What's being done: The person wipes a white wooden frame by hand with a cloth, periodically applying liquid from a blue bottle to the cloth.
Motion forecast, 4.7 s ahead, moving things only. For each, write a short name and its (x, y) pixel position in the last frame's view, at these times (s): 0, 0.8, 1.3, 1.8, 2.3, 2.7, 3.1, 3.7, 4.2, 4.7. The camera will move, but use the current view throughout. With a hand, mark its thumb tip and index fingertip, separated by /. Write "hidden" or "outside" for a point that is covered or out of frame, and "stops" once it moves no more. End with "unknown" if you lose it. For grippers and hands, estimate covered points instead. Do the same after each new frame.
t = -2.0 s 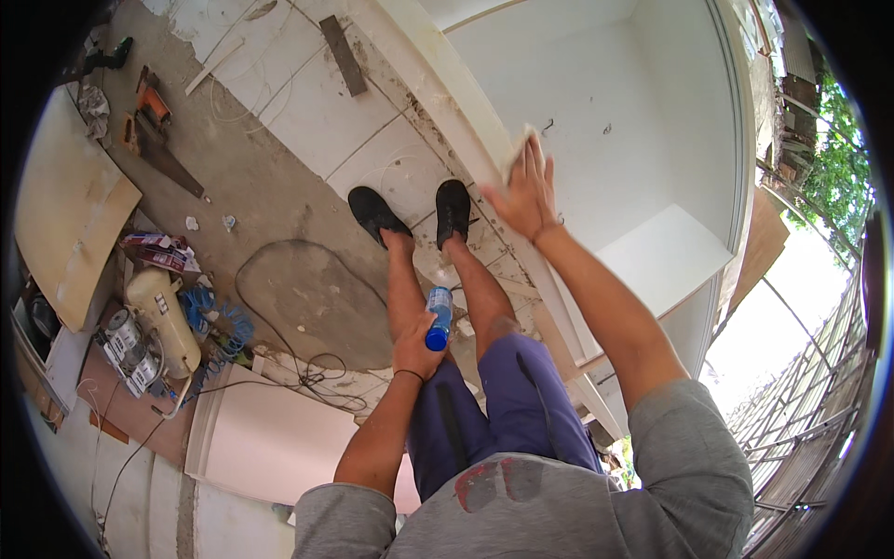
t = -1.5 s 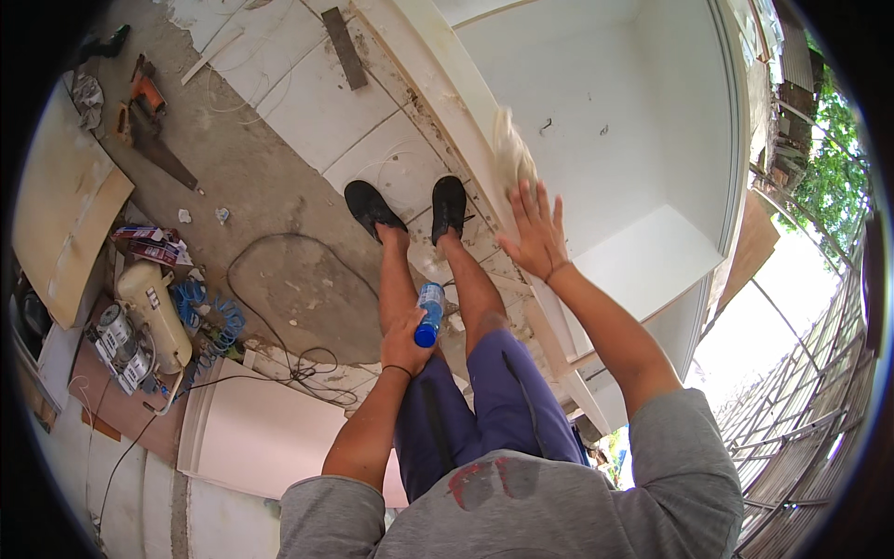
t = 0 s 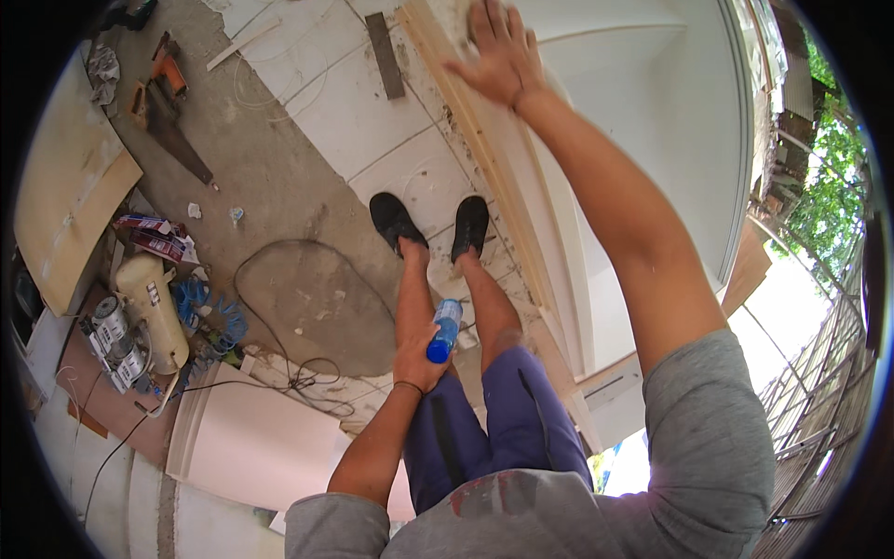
cream cloth rag: (475, 25) (498, 63) (547, 137) (549, 168) (532, 140) (498, 100) (533, 169) (501, 58) (492, 67) (519, 124)
blue plastic bottle: (444, 328) (440, 334) (439, 331) (437, 331) (438, 329) (436, 326) (416, 298) (401, 280) (406, 272) (414, 273)
left hand: (452, 352)/(437, 326) (445, 358)/(433, 332) (444, 357)/(430, 330) (442, 356)/(430, 328) (442, 355)/(428, 327) (438, 353)/(423, 323) (423, 330)/(402, 298) (406, 307)/(391, 272) (408, 300)/(394, 265) (417, 300)/(401, 266)
right hand: (446, 79)/(479, 18) (482, 135)/(501, 80) (498, 181)/(548, 129) (515, 227)/(557, 173) (505, 237)/(524, 188) (466, 135)/(501, 90) (537, 181)/(537, 170) (496, 65)/(505, 73) (491, 115)/(509, 75) (503, 187)/(525, 142)

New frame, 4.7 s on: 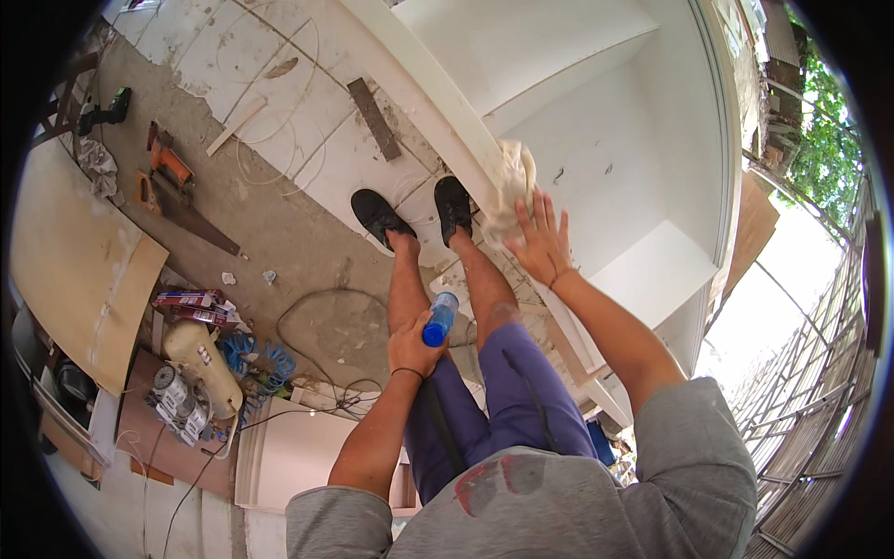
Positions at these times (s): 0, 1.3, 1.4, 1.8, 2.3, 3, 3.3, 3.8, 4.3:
cream cloth rag: (511, 182) (455, 103) (425, 65) (457, 109) (465, 104) (511, 165) (481, 125) (446, 82) (489, 99)
right hand: (504, 240)/(519, 198) (427, 144)/(462, 85) (409, 119)/(442, 59) (428, 154)/(466, 93) (430, 137)/(478, 80) (480, 231)/(517, 177) (453, 180)/(500, 125) (423, 150)/(453, 85) (372, 93)/(406, 25)

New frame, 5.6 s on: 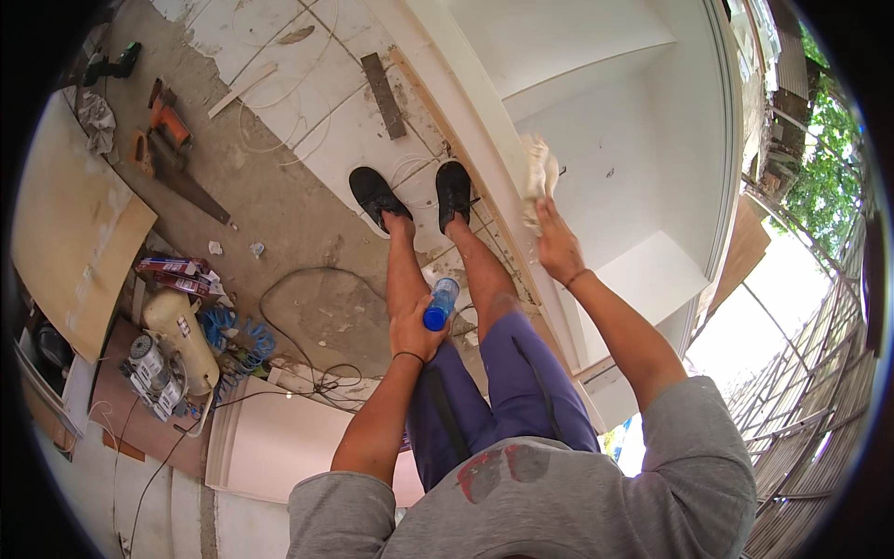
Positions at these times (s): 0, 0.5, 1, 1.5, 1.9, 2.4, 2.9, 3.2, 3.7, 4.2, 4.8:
cream cloth rag: (538, 175) (545, 200) (527, 196) (538, 200) (564, 172) (520, 149) (509, 126) (505, 113) (490, 90) (477, 69) (515, 130)
blue plastic bottle: (441, 302) (480, 270) (465, 311) (477, 301) (438, 288) (434, 292) (437, 291) stops
left hand: (447, 322)/(430, 298) (488, 279)/(481, 245) (519, 271)/(486, 237) (525, 262)/(493, 248) (461, 314)/(440, 286) (456, 317)/(432, 288) (457, 314)/(433, 287) (457, 317)/(434, 290) (462, 314)/(438, 289) stops
right hand: (537, 234)/(538, 200) (555, 227)/(551, 210) (534, 237)/(519, 219) (564, 221)/(540, 204) (528, 215)/(536, 185) (494, 225)/(507, 174) (482, 196)/(499, 138) (484, 193)/(507, 137) (470, 159)/(495, 101) (464, 119)/(480, 61) (494, 201)/(522, 147)

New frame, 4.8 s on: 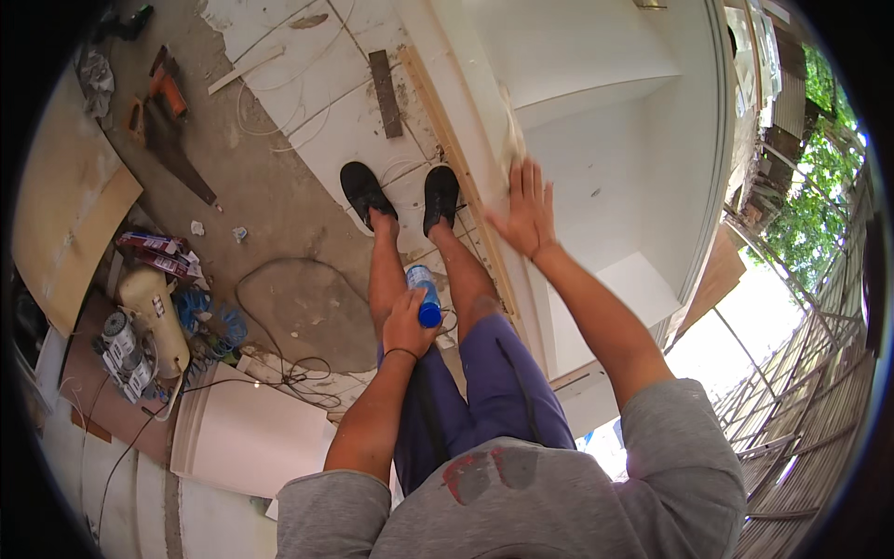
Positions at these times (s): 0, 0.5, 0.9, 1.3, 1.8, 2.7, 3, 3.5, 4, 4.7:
cream cloth rag: (513, 144) (513, 162) (513, 161) (512, 148) (509, 143) (521, 176) (522, 168) (515, 152) (518, 144) (520, 131)
blue plastic bottle: (425, 293) (425, 293) (428, 294) (430, 295) (433, 298) (432, 297) (432, 296) (432, 294) (427, 293) (407, 289)
right hand: (484, 211)/(517, 161) (499, 230)/(510, 181) (491, 212)/(506, 164) (485, 202)/(497, 159) (488, 188)/(498, 148) (487, 234)/(517, 189) (489, 229)/(520, 183) (492, 208)/(510, 163) (480, 205)/(507, 154) (471, 199)/(509, 148)

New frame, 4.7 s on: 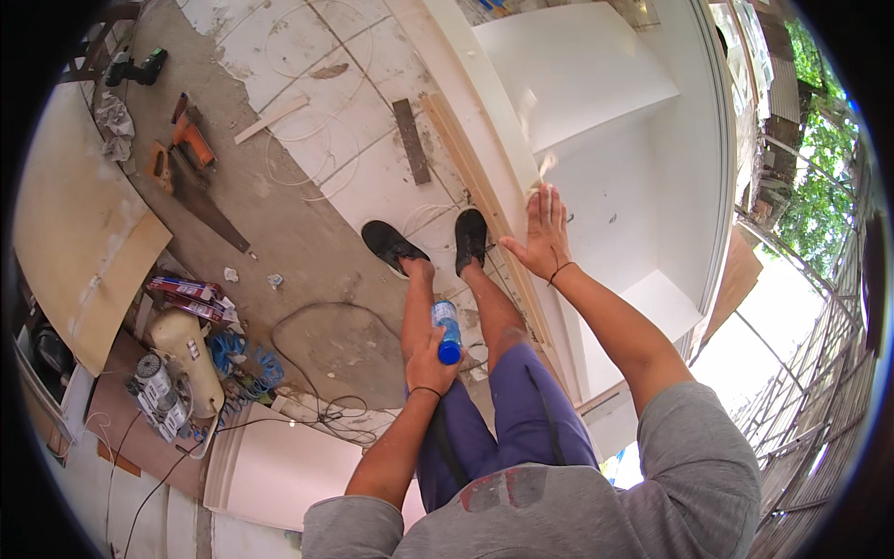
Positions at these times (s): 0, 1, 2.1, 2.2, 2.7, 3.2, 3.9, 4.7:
cream cloth rag: (541, 173) outside (498, 85) (527, 147) (522, 127) (564, 220) (562, 242) (569, 198)
blue plastic bottle: (447, 330) (255, 186) outside outside outside outside hidden outside
left hand: (464, 352)/(442, 329) (268, 202)/(238, 189) outside outside outside outside unknown
right hand: (501, 242)/(532, 191) outside (454, 108)/(515, 127) (473, 145)/(529, 167) (465, 78)/(520, 99) (518, 170)/(552, 195) (538, 197)/(567, 233) (505, 163)/(530, 164)

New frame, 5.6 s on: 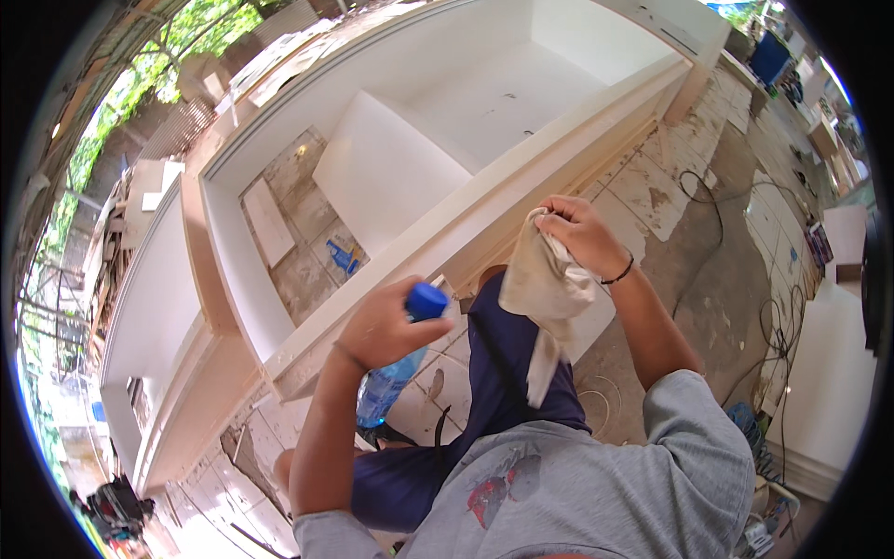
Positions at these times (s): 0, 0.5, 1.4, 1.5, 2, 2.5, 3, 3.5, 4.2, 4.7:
cream cloth rag: (545, 282) (469, 294) (499, 183) (534, 176) (547, 155) (596, 118) (566, 144) (510, 178) (468, 221) (450, 228)
blue plastic bottle: (393, 370) (380, 351) (390, 356) (380, 359) (376, 362) (380, 359) (376, 354) (254, 254) (276, 283) (277, 281)
left hand: (444, 319)/(427, 305) (446, 326)/(426, 312) (402, 309)/(377, 294) (391, 315)/(366, 300) (386, 336)/(368, 324) (387, 340)/(370, 328) (377, 335)/(364, 318) (227, 243)/(227, 239) (288, 268)/(277, 256) (285, 266)/(274, 253)
right hand: (539, 220)/(534, 226) (477, 273)/(461, 270) (480, 202)/(482, 187) (512, 182)/(519, 173) (527, 176)/(527, 161) (557, 134)/(564, 130) (515, 173)/(526, 146) (466, 205)/(482, 178) (441, 247)/(456, 221) (434, 247)/(428, 236)

